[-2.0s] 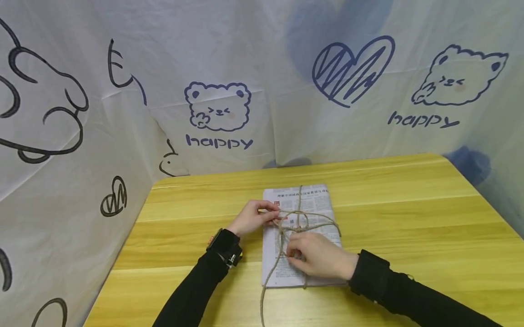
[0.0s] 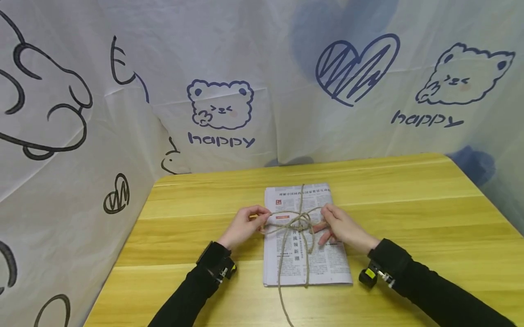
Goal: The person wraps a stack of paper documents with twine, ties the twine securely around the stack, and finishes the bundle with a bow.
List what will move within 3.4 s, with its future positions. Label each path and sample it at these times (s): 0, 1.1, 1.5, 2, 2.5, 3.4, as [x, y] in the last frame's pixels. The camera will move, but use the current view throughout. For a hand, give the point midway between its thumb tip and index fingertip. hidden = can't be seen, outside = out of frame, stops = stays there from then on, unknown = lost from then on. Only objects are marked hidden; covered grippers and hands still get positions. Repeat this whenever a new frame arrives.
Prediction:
left hand: [269, 214] [263, 208] [267, 208] [264, 217] [263, 210] [262, 223]
right hand: [319, 213] [320, 214] [314, 219] [325, 205] [330, 204] [347, 215]

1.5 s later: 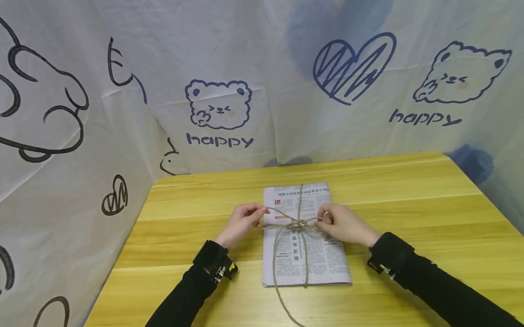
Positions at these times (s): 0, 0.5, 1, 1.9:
left hand: [266, 208] [263, 216] [262, 210] [261, 223]
right hand: [313, 219] [324, 204] [329, 203] [346, 214]

